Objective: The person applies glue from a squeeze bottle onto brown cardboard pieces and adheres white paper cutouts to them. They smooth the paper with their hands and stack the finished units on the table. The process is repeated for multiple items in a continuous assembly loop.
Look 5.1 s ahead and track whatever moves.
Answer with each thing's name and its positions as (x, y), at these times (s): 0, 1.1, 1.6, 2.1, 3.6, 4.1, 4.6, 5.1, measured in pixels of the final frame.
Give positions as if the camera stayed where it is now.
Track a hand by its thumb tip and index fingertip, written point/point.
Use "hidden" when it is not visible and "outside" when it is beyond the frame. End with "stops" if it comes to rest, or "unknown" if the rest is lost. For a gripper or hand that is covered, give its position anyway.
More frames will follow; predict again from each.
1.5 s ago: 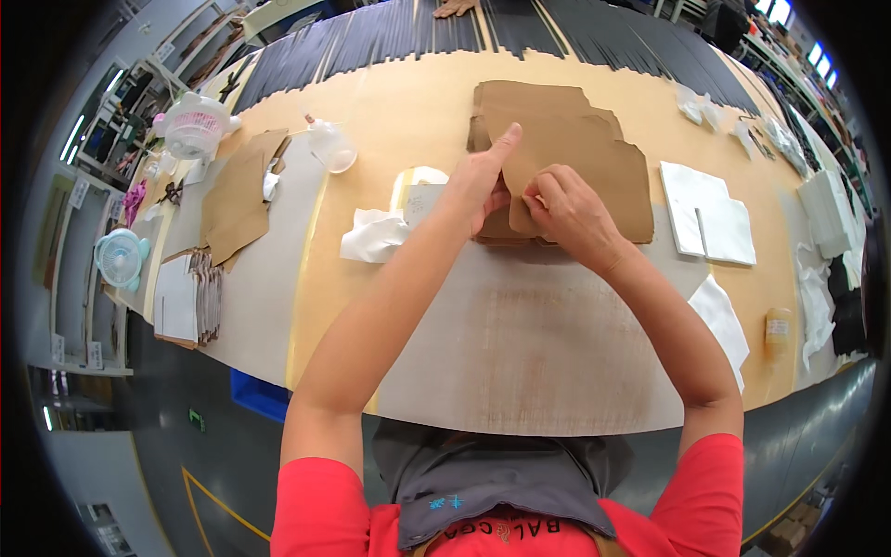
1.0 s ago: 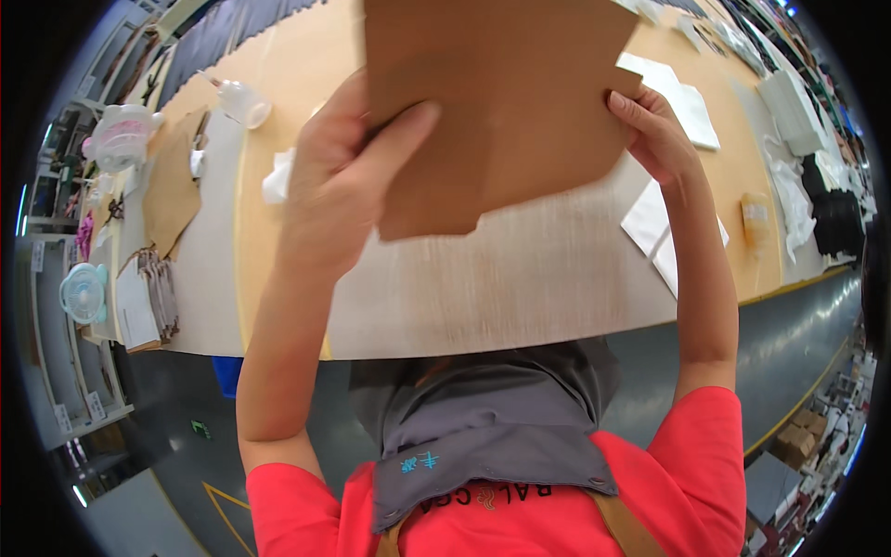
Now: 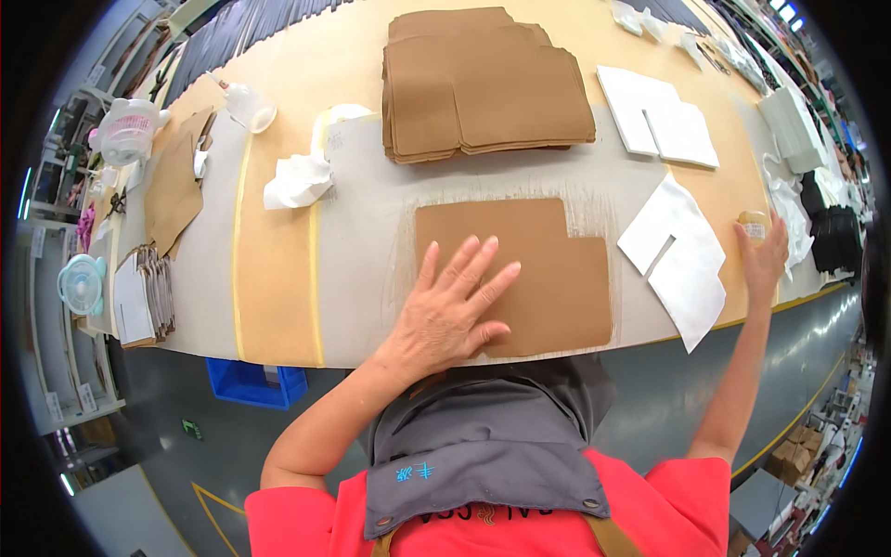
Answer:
brown notched cardboard piece: (526, 276) (503, 277) stops
amber glue squeeze bottle: (753, 227) (573, 225) (534, 249) (583, 256) (679, 282) (692, 301) (691, 356) (680, 365)
left hand: (502, 324)/(511, 264) (442, 323)/(434, 295) (445, 325)/(436, 295) (440, 323)/(435, 298) (425, 321)/(425, 302) (419, 316)/(423, 301) stops
right hand: (743, 225)/(773, 210) (528, 268)/(571, 176) (473, 302)/(523, 208) (520, 302)/(577, 218) (656, 298)/(698, 250) (680, 315)/(716, 274) (683, 375)/(716, 331) (689, 381)/(696, 346)

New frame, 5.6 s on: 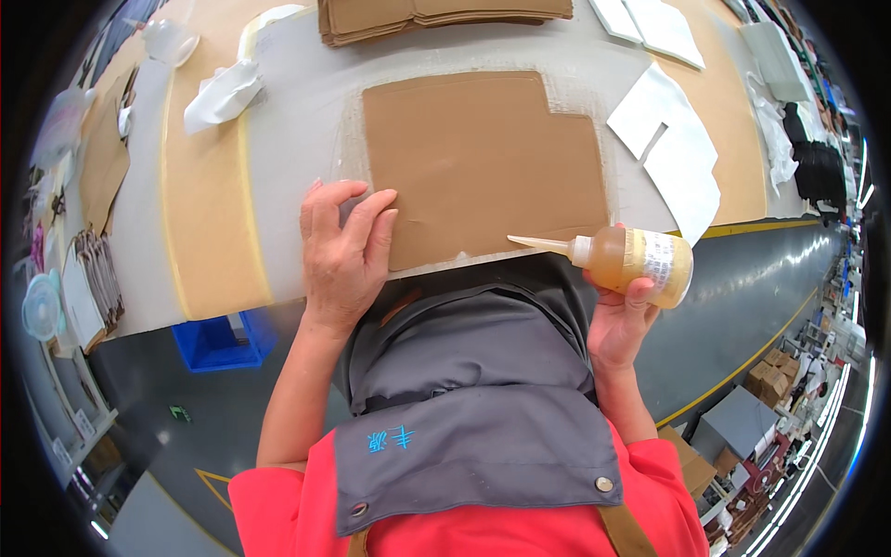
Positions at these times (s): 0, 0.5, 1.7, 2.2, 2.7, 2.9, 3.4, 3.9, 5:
amber glue squeeze bottle: (632, 262) (655, 200) (620, 206) (660, 259) (589, 149) (598, 165) (603, 223) (546, 215) (531, 111)
left hand: (389, 213)/(386, 196) (364, 221)/(387, 196) (366, 225)/(388, 197) (358, 224)/(382, 196) (361, 230)/(387, 201) (360, 230)/(386, 201) (356, 227)/(385, 198) stops
right hand: (649, 279)/(645, 232) (685, 231)/(659, 167) (610, 239)/(637, 156) (645, 307)/(671, 210) (600, 161)/(596, 112) (606, 181)/(606, 122) (604, 257)/(613, 170) (561, 239)/(543, 165) (541, 110)/(527, 79)

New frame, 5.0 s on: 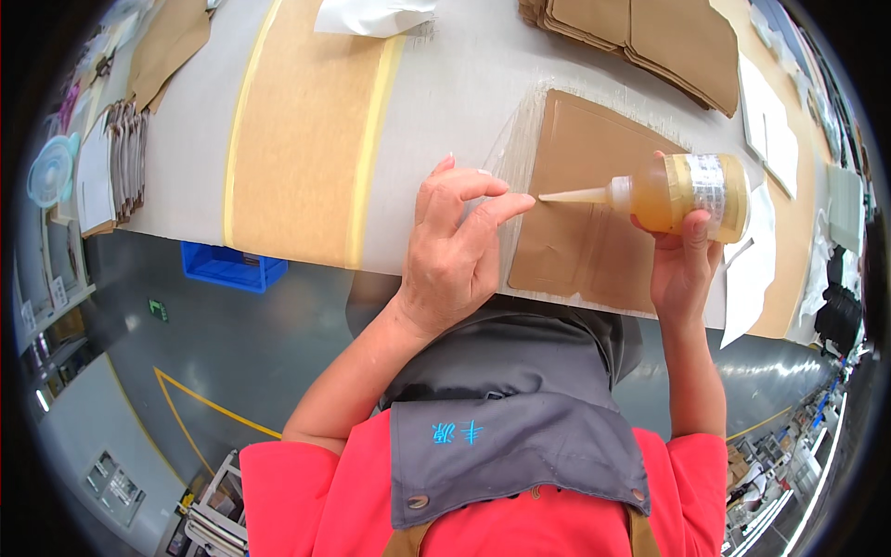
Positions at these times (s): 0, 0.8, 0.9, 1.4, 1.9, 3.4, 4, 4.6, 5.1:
amber glue squeeze bottle: (682, 195) (698, 301) (768, 290) (786, 268) (795, 278) stops
white slotted paper cutout: (750, 265) (750, 265) (750, 265) (750, 265) (770, 271) (636, 248) (631, 220) (624, 221) (638, 220)
left hand: (477, 218)/(522, 203) (469, 215)/(517, 194) (459, 216)/(507, 193) (441, 205)/(482, 192) (663, 179)/(704, 194) (572, 211)/(566, 183) (576, 182)/(569, 157) (580, 177)/(574, 157) (568, 186)/(549, 119)
right hand: (703, 211)/(688, 163) (717, 344)/(712, 258) (794, 322)/(772, 260) (786, 241)/(805, 244) (759, 195)/(757, 193) (689, 288)/(688, 256) (688, 260)/(689, 232) unknown

